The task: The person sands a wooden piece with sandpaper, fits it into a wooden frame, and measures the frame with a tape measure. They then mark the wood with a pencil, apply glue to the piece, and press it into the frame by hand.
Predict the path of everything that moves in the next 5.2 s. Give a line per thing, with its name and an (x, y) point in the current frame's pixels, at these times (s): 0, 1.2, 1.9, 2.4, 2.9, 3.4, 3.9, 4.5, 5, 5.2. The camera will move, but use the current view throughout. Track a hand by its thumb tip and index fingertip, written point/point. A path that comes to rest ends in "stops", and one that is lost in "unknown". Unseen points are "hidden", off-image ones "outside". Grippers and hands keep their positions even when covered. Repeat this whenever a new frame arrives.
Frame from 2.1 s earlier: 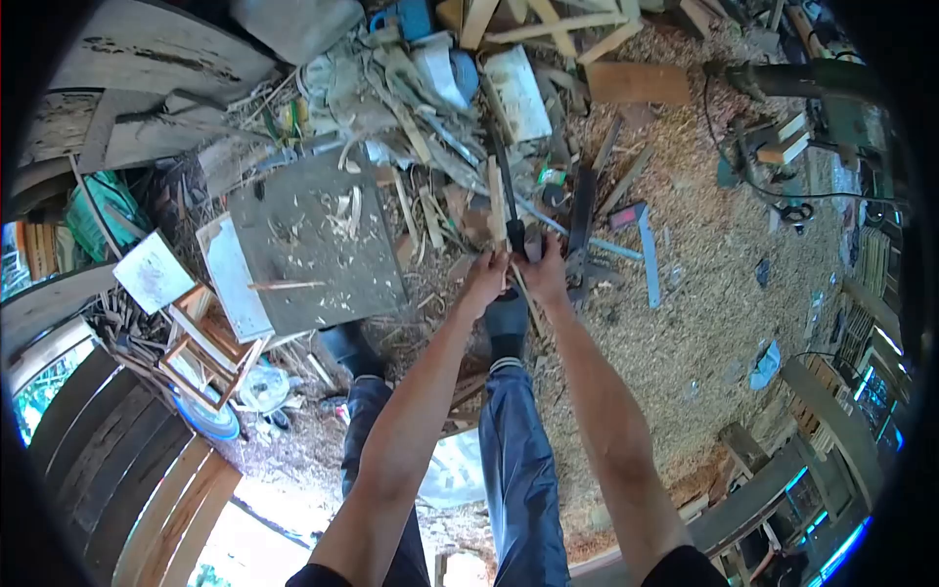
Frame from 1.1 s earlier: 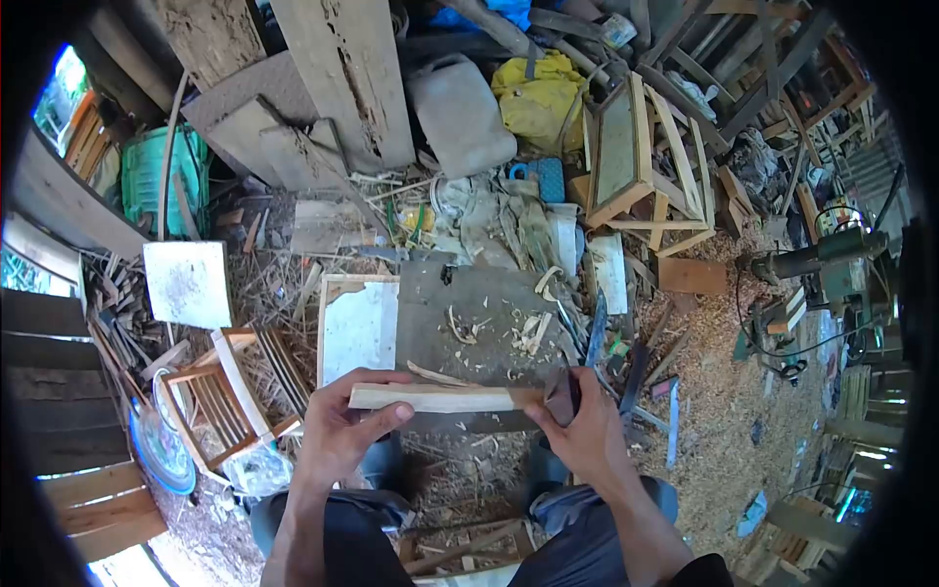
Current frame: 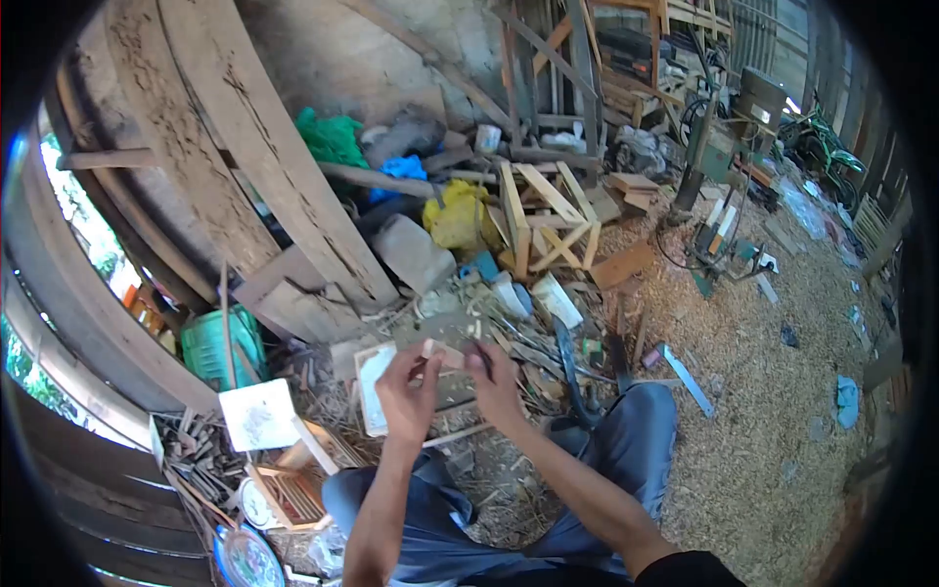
pale wooden strip: (455, 358) (417, 369) (433, 370) (412, 370) (423, 374) (422, 369) (416, 374) (412, 372) (415, 364) (421, 365)
dark folded sandpaper: (480, 358) (471, 369) (472, 361) (432, 367) (474, 365) (420, 370) (477, 362) (449, 367) (440, 362) (480, 359)
left hand: (437, 353)/(425, 340) (383, 372)/(379, 370) (403, 378)/(398, 368) (392, 377)/(392, 369) (389, 381)/(388, 371) (386, 374)/(384, 374) (375, 377)/(373, 376) (381, 377)/(371, 368) (390, 364)/(385, 365) (383, 369)/(378, 373)
right hand: (470, 360)/(479, 347) (457, 371)/(464, 363) (461, 364)/(467, 357) (434, 373)/(439, 359) (463, 364)/(471, 357) (418, 381)/(425, 369) (469, 365)/(477, 354) (446, 370)/(451, 357) (435, 363)/(445, 352) (466, 358)/(476, 350)

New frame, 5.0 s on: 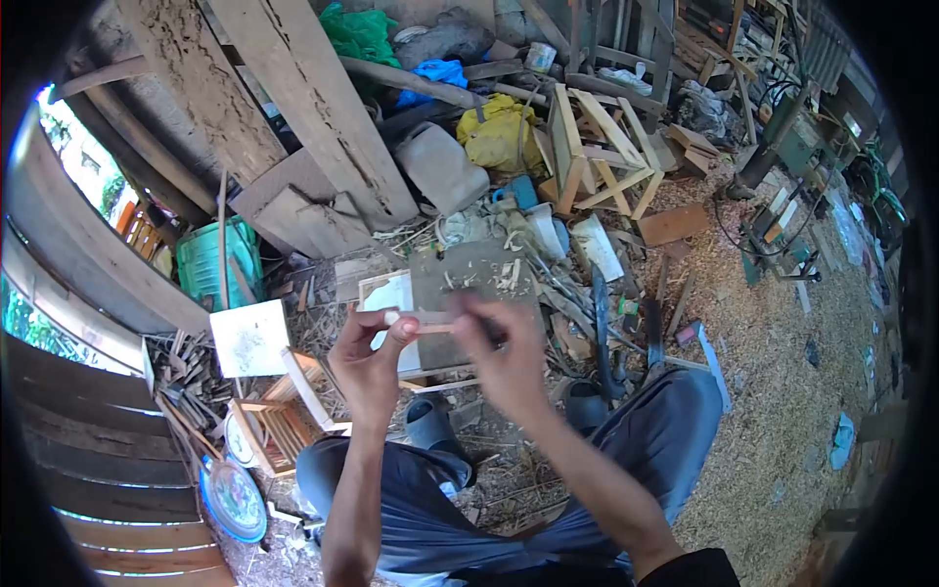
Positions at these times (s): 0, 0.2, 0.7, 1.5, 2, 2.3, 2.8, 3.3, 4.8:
pale wooden strip: (440, 321) (447, 323) (452, 322) (435, 316) (425, 330) (459, 328) (464, 331) (465, 326) (440, 324)
dark folded sandpaper: (474, 318) (520, 314) (430, 334) (467, 317) (450, 323) (511, 315) (509, 323) (514, 317) (519, 320)
left hand: (405, 318)/(397, 316) (394, 324)/(387, 327) (389, 327)/(382, 332) (388, 311)/(388, 321) (385, 330)/(379, 327) (422, 337)/(412, 321) (430, 348)/(417, 331) (425, 333)/(412, 313) (400, 332)/(379, 305)
right hand: (467, 320)/(481, 305) (503, 312)/(516, 301) (423, 343)/(436, 317) (456, 327)/(469, 311) (438, 330)/(448, 309) (497, 318)/(507, 306) (500, 324)/(510, 315) (503, 318)/(514, 306) (509, 324)/(523, 307)

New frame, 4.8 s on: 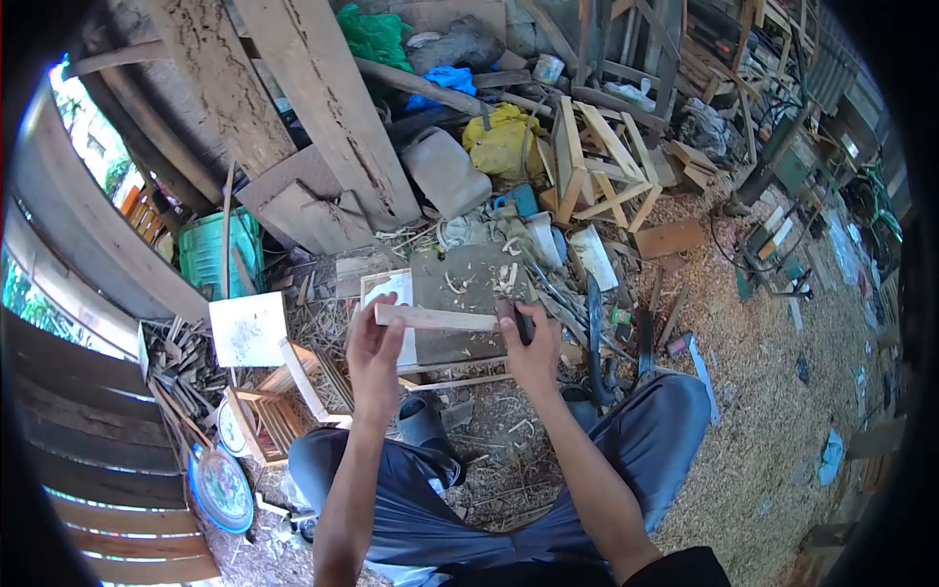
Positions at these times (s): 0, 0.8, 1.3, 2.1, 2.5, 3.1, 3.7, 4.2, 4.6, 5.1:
pale wooden strip: (440, 318) (413, 303) (411, 306) (403, 307) (474, 228) (471, 258) (428, 310) (411, 309) (355, 291) (334, 284)
dark folded sandpaper: (515, 320) (497, 325) (458, 319) (484, 323) (520, 261) (548, 226) (418, 302) (509, 321) stops
left hand: (402, 324)/(383, 298) (404, 302)/(392, 284) (406, 306)/(387, 290) (392, 290)/(378, 288) (476, 280)/(463, 256) (409, 300)/(415, 278) (366, 292)/(383, 297) (367, 298)/(369, 299) (273, 295)/(296, 296) (261, 311)/(271, 307)
right hand: (505, 323)/(519, 308) (489, 327)/(505, 306) (445, 328)/(464, 298) (468, 326)/(484, 307) (528, 238)/(513, 242) (535, 214)/(539, 210) (411, 321)/(425, 290) (488, 333)/(494, 311) (458, 290)/(453, 282) (413, 249)/(412, 253)

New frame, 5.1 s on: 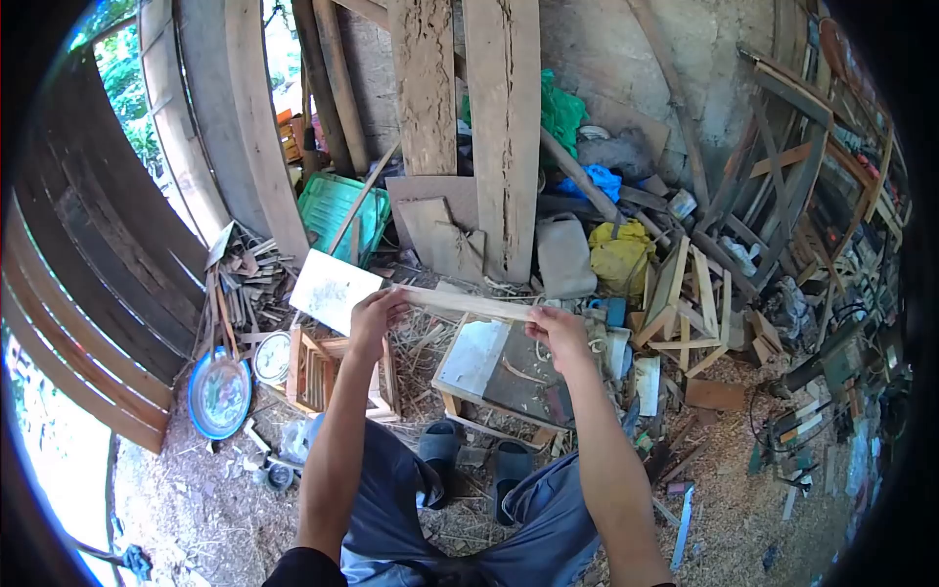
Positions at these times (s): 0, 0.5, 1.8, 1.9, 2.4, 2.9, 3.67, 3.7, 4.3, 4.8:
pale wooden strip: (465, 304) (369, 323) (329, 357) (328, 356) (331, 357) (330, 356) (335, 357) (336, 357) (334, 372) (336, 368)
left hand: (398, 290)/(403, 291) (302, 320)/(307, 321) (286, 359)/(286, 361) (287, 359)/(286, 360) (288, 360)/(288, 362) (285, 354)/(293, 361) (291, 355)/(298, 362) (291, 355)/(299, 362) (290, 382)/(296, 383) (294, 382)/(295, 388)
right hand: (535, 310)/(531, 312) (432, 315)/(434, 317) (373, 348)/(377, 348) (373, 349)/(377, 348) (372, 348)/(380, 348) (367, 346)/(371, 353) (371, 349)/(378, 355) (370, 348)/(378, 355) (371, 352)/(380, 349) (379, 349)/(381, 352)

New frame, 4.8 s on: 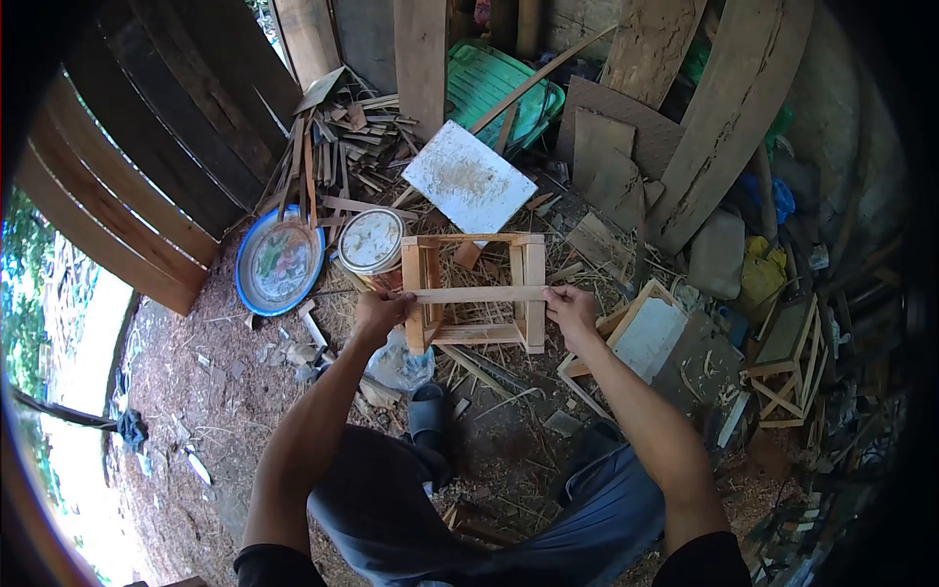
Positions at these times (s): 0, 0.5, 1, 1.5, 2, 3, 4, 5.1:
pale wooden strip: (478, 295) (474, 292) (476, 288) (483, 261) (476, 263) (476, 260) (473, 266) (463, 330)
slatted wooden frame: (474, 292) (476, 289) (474, 288) (476, 281) (476, 281) (476, 281) (476, 281) (467, 322)
left hand: (409, 295)/(406, 303) (400, 291)/(403, 293) (412, 284)/(409, 289) (433, 273)/(412, 251) (470, 254)/(468, 246) (416, 253)/(414, 256) (409, 260)/(410, 263) (392, 322)/(392, 321)
right hand: (545, 290)/(544, 294) (544, 290)/(545, 289) (545, 286)/(545, 287) (551, 250)/(548, 247) (503, 265)/(510, 263) (536, 254)/(540, 255) (535, 262)/(536, 265) (534, 335)/(540, 336)

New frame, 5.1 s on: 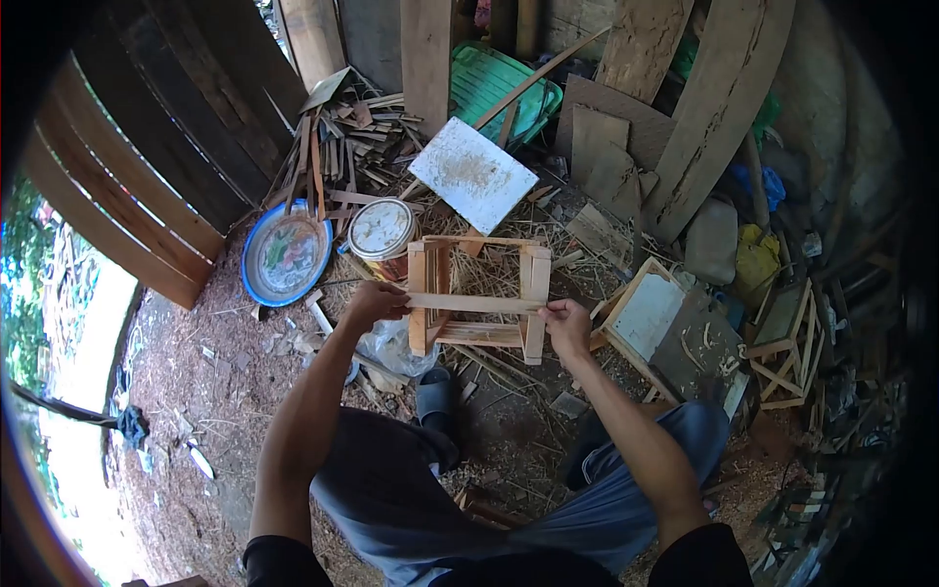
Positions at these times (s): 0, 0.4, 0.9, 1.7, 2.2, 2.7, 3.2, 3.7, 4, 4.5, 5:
pale wooden strip: (474, 304) (472, 302) (473, 296) (472, 294) (468, 294) (485, 262) (486, 249) (486, 250) (485, 248) (484, 248) (477, 252)
slatted wooden frame: (477, 298) (476, 298) (476, 293) (476, 292) (473, 282) (485, 264) stops
left hand: (406, 297)/(405, 297) (406, 296)/(405, 298) (406, 291)/(404, 291) (406, 290)/(405, 288) (403, 294)/(400, 291) (420, 247)/(419, 250) (425, 239)/(419, 238) stops
right hand: (542, 308)/(547, 309) (542, 306)/(545, 306) (537, 304)/(545, 292) (536, 306)/(543, 291) (532, 302)/(537, 287) (546, 273)/(553, 263) (547, 262)/(552, 254) (544, 256)/(552, 253) (542, 254)/(552, 253) (540, 255)/(540, 259) (535, 255)/(536, 263)

